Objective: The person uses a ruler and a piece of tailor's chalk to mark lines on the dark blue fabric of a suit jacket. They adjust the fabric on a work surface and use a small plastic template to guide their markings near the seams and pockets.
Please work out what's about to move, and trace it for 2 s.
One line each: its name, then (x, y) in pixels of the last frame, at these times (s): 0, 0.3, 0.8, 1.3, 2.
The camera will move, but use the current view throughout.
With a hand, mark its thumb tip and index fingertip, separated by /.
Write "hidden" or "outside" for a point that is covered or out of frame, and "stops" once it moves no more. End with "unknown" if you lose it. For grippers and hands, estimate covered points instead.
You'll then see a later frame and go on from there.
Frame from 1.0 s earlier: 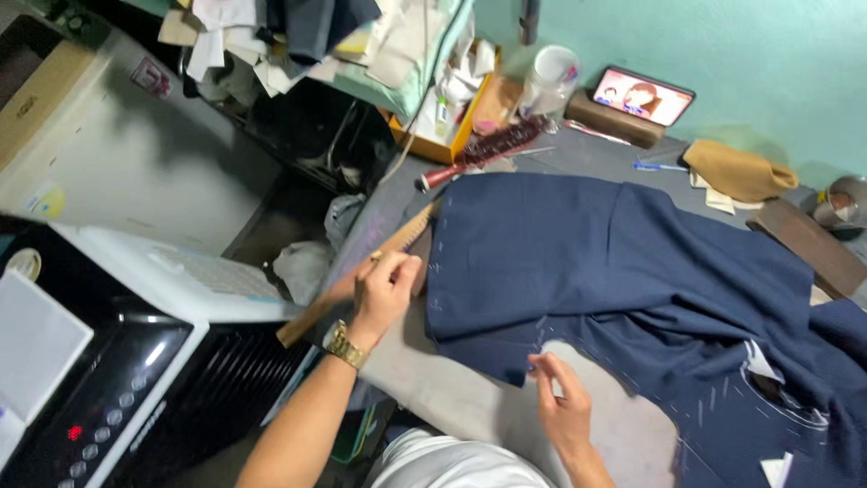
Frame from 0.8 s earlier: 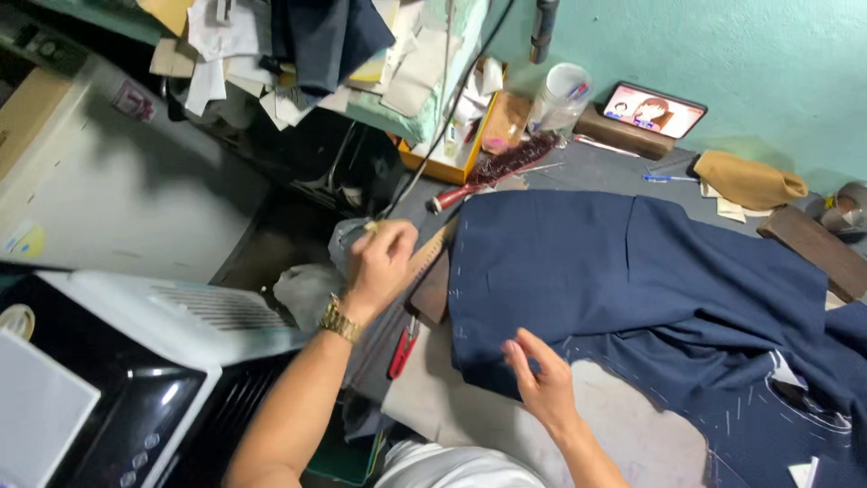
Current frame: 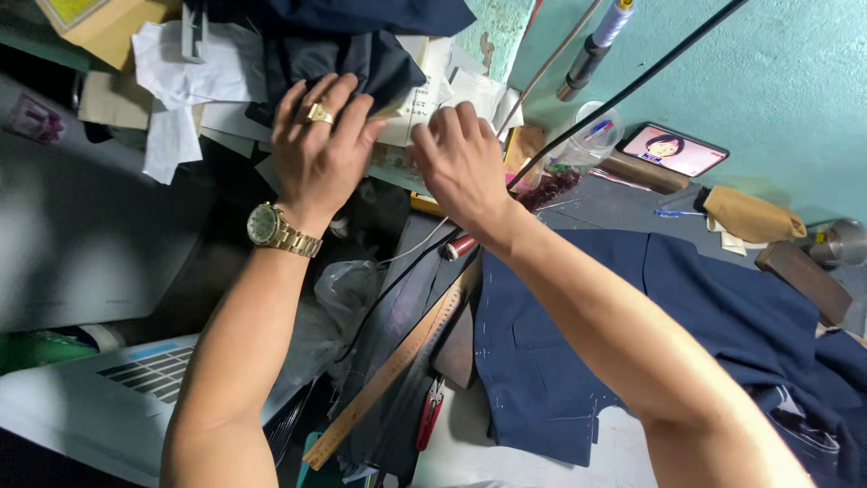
dark blue suit jacket: (664, 319) (664, 319) (664, 319) (664, 319) (673, 373)
curved template, white on one side and black-orange on the other: (423, 92) (441, 106) (540, 336) (648, 473) outside
left hand: (385, 115)/(368, 98) (401, 133)/(377, 101) (546, 348)/(546, 322) outside (643, 371)/(619, 347)
right hand: (411, 141)/(424, 129) (435, 180)/(441, 183) (540, 458)/(537, 457) outside (713, 462)/(716, 439)

